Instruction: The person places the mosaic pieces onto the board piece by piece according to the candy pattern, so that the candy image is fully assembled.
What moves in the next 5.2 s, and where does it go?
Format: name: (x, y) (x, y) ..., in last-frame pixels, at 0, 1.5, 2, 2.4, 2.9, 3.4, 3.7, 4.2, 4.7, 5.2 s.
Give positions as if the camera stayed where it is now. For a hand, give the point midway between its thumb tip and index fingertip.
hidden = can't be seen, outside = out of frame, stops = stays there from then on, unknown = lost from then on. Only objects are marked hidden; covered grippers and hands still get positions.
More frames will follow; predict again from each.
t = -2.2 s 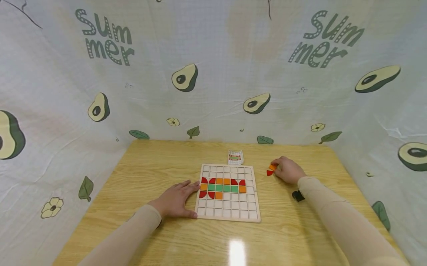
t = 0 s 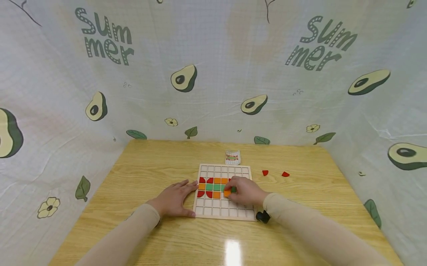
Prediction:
right hand: (228, 197) (241, 187) (268, 176) (269, 175) (267, 176) stops

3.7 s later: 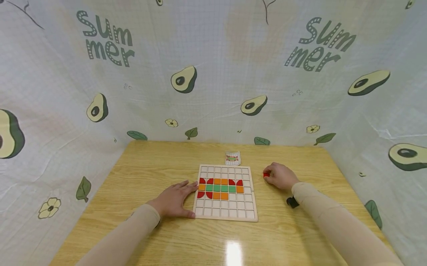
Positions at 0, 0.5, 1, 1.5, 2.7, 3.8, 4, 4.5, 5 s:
red quarter-circle mosaic tile: (266, 174) (266, 175) (266, 175) (265, 175) (233, 194) stops
right hand: (267, 178) (267, 178) (267, 179) (265, 179) (232, 200) (232, 199) (236, 197) (265, 184) (291, 176)

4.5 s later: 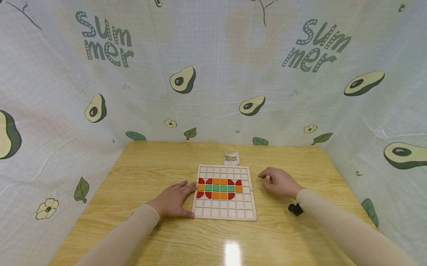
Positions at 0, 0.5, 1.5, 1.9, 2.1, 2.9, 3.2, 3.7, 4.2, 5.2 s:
red quarter-circle mosaic tile: (283, 174) (283, 174) (281, 176) (281, 177) (281, 177) (254, 183) (247, 188) (241, 192) (240, 193) hidden
right hand: (263, 183) (289, 175) (285, 178) (285, 179) (284, 180) (257, 186) (249, 191) (243, 196) (242, 197) unknown

